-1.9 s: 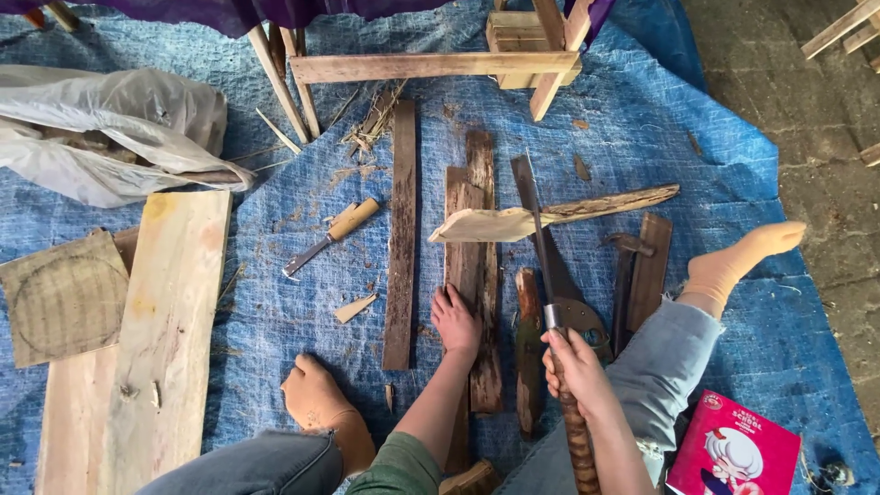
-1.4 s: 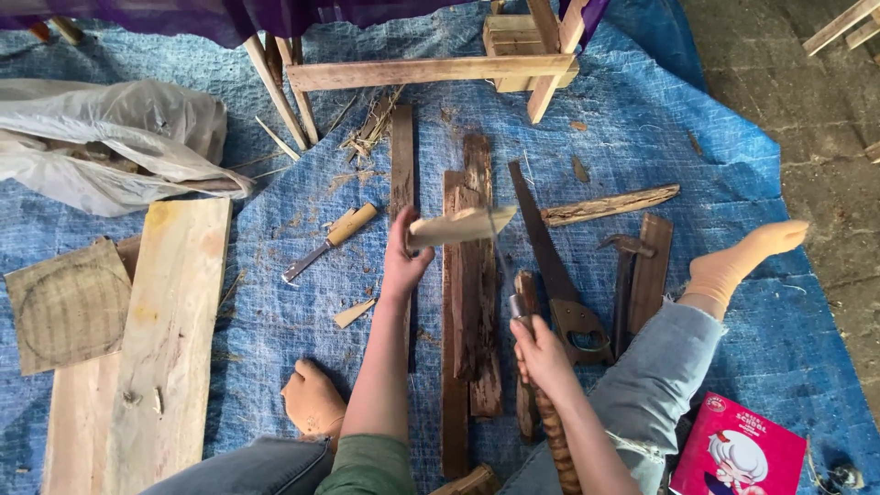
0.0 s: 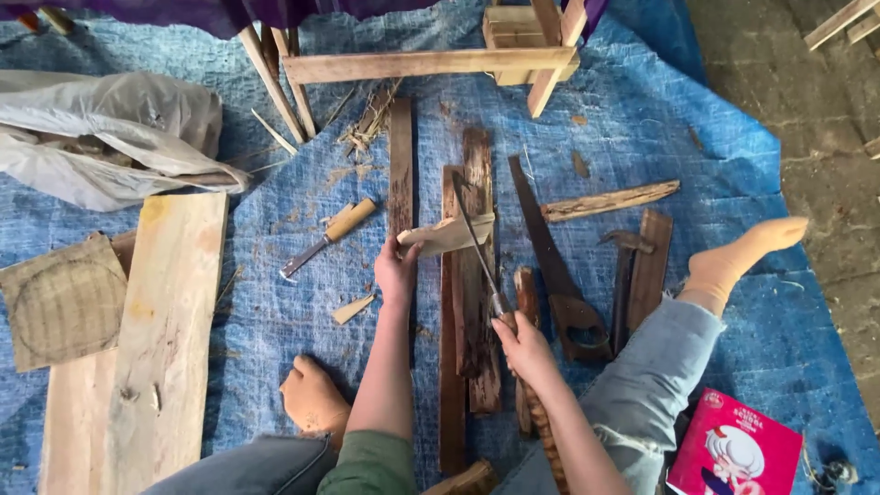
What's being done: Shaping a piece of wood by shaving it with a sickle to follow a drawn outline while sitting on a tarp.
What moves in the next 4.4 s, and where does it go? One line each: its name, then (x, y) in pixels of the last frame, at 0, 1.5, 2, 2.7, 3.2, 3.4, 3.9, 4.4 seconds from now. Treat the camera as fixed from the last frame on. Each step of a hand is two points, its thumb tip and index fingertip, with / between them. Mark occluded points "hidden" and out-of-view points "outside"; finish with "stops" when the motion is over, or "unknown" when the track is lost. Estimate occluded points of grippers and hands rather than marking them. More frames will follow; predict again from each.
pale wooden board with drawn outline: (448, 235) (448, 225) (472, 230) (511, 204) (596, 230) (624, 239) (604, 272) (568, 252)
sickle with long wooden handle: (500, 305) (524, 320) (601, 316) (517, 385) (522, 360) stops
left hand: (424, 246)/(405, 240) (441, 239)/(433, 227) (463, 232)/(458, 231) (511, 236)/(510, 219) (579, 263)/(578, 245) (529, 234)/(552, 213) (553, 262)/(554, 233) (530, 240)/(531, 230)
right hand: (496, 326)/(502, 335) (518, 352)/(515, 348) (577, 348)/(577, 335) (526, 405)/(532, 380) (659, 268)/(649, 252) (689, 269)/(680, 258) (672, 274)/(662, 257) (659, 271)/(656, 249)

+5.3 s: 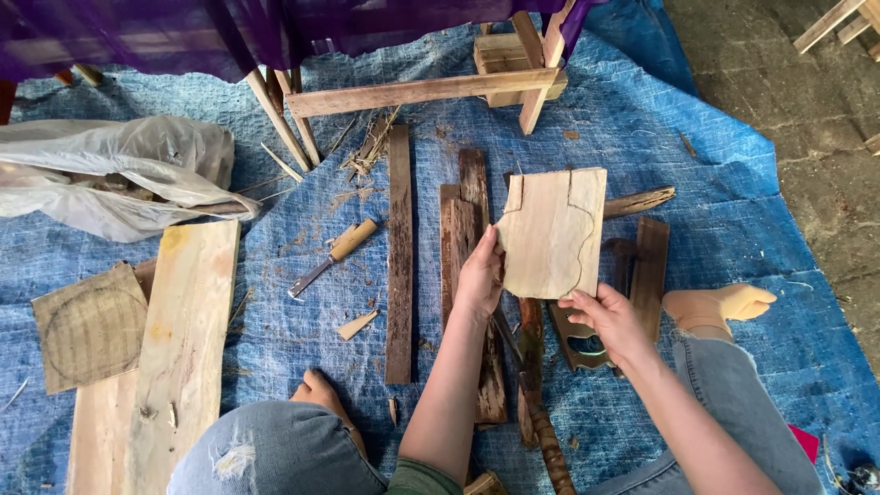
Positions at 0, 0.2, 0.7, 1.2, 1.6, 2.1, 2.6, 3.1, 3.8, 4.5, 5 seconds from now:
pale wooden board with drawn outline: (553, 234) (559, 230) (535, 210) (507, 200) (484, 223) (482, 252) (490, 258) (533, 286) (505, 300) (513, 299) (469, 294)
sickle with long wooden handle: (520, 366) (520, 366) (520, 366) (520, 366) (522, 369) (569, 405) (582, 404) (625, 355) (591, 368) (598, 365) (508, 350)
left hand: (489, 232)/(503, 225) (502, 237)/(515, 235) (522, 262)/(515, 239) (503, 255)/(495, 231) (475, 252)/(470, 246) (464, 260)/(462, 258) (469, 270)/(466, 256) (501, 303)/(502, 268) (472, 293)/(469, 272) (497, 297)/(490, 272) (465, 286)/(460, 285)
right hand: (575, 294)/(572, 292) (579, 290)/(576, 289) (586, 284)/(582, 275) (507, 381)/(513, 348) (515, 376)/(524, 355) (562, 378)/(548, 370) (574, 375)/(560, 365) (602, 321)/(605, 299) (575, 318)/(577, 307) (577, 310)/(579, 308) (504, 344)/(502, 360)

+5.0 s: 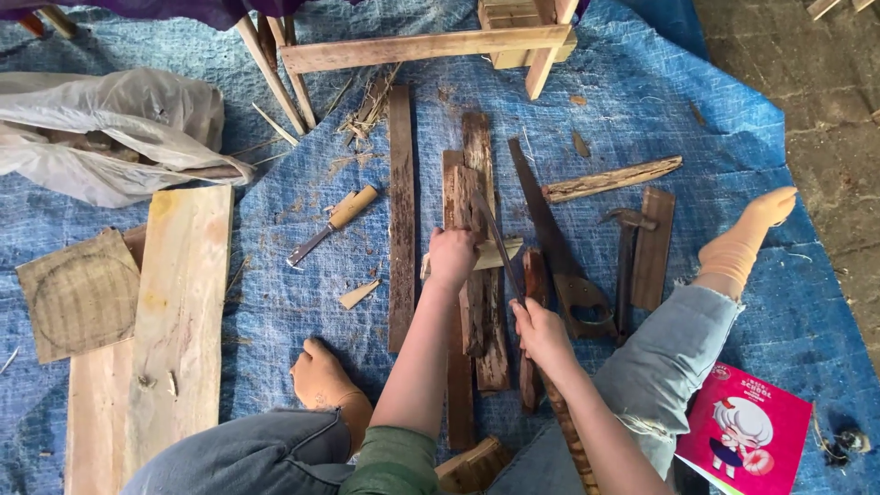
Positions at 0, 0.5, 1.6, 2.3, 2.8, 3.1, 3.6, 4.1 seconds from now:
pale wooden board with drawn outline: (481, 256) (482, 257) (473, 253) (473, 232) (478, 219) (467, 244) (468, 233) (486, 250)
sickle with long wooden handle: (525, 311) (531, 309) (530, 318) (526, 307) (534, 301) (526, 304) (530, 294) (536, 295)
left hand: (477, 248)/(472, 246) (470, 258)/(457, 225) (462, 257)/(455, 246) (455, 244)/(446, 236) (454, 234)/(440, 229) (448, 247)/(435, 249) (451, 257)/(399, 229) (470, 239)/(452, 237)
right hand: (517, 305)/(513, 320) (526, 310)/(522, 320) (519, 305)/(514, 318) (519, 299)/(519, 311) (523, 295)/(523, 311) (516, 301)/(518, 319) (519, 294)/(523, 313) (526, 290)/(527, 307)

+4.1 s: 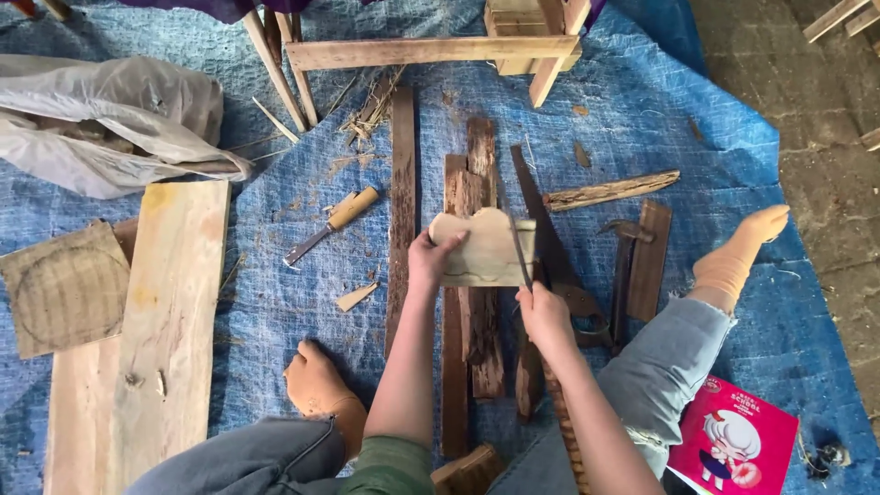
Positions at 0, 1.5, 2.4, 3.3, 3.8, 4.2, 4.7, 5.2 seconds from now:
pale wooden board with drawn outline: (483, 249) (475, 236) (477, 216) (456, 240) (466, 248) (468, 249) (467, 243) (476, 242)
sickle with long wooden handle: (532, 294) (526, 285) (539, 281) (506, 288) (517, 311) (524, 306) (534, 308) (532, 313)
left hand: (467, 238)/(449, 235) (457, 248)/(446, 244) (462, 236)/(434, 214) (457, 265)/(392, 239) (461, 249)/(439, 249) (462, 248)/(442, 250) (457, 246)/(436, 248) (466, 245)/(442, 247)
right hand: (522, 289)/(523, 306) (517, 289)/(517, 309) (523, 284)/(530, 299) (496, 292)/(504, 304) (511, 319)/(526, 309) (513, 316)/(516, 310) (521, 316)/(531, 313) (519, 322)/(533, 317)

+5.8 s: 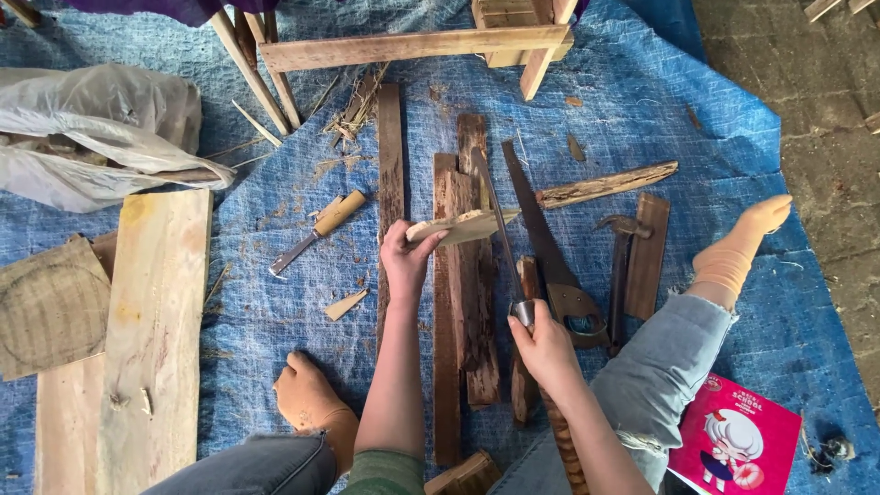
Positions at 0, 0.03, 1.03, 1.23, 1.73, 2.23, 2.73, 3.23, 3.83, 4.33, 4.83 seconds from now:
pale wooden board with drawn outline: (463, 227) (463, 225) (464, 236) (467, 231) (462, 221) (465, 185) (456, 171) (465, 225) (486, 236) (494, 228) (479, 243)
sickle with long wooden handle: (525, 312) (525, 312) (521, 307) (528, 308) (523, 289) (539, 295) (537, 288) (524, 294) (527, 290) (547, 292) (544, 305)
left hand: (446, 234)/(423, 236) (446, 234)/(424, 235) (436, 258)/(381, 243) (444, 237)/(415, 223) (444, 254)/(384, 230) (437, 207)/(404, 190) (413, 196)/(399, 183) (448, 234)/(410, 202) (474, 234)/(458, 233) (484, 230)/(470, 225) (462, 250)/(455, 240)
right hand: (512, 322)/(525, 313) (512, 321)/(526, 313) (513, 315)/(527, 314) (517, 319)/(531, 315) (515, 304)/(528, 298) (519, 308)/(535, 302) (518, 305)/(538, 289) (511, 315)/(511, 302) (519, 310)/(520, 302) (537, 314)/(532, 302) (531, 304)/(529, 318)

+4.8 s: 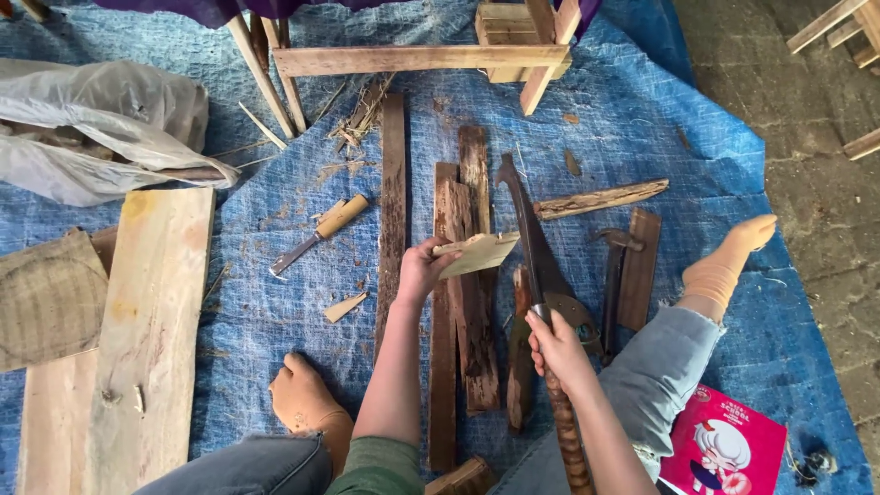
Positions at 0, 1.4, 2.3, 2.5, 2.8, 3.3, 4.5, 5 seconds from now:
pale wooden board with drawn outline: (477, 253) (475, 263) (480, 269) (481, 270) (480, 269) (468, 248) (473, 211) (472, 265)
sickle with long wooden handle: (540, 315) (530, 328) (536, 342) (534, 341) (532, 341) (521, 316) (527, 308) (515, 308)
left hand: (460, 259)/(453, 249) (453, 265)/(445, 252) (450, 271)/(448, 264) (451, 271)/(450, 264) (449, 271)/(448, 263) (439, 265)/(439, 257) (439, 236)/(431, 224) (439, 255)/(438, 263)
right hand: (528, 314)/(526, 328) (522, 330)/(518, 344) (525, 342)/(528, 367) (523, 343)/(525, 365) (521, 343)/(524, 367) (513, 319)/(514, 331) (514, 305)/(515, 325) (504, 308)/(504, 321)

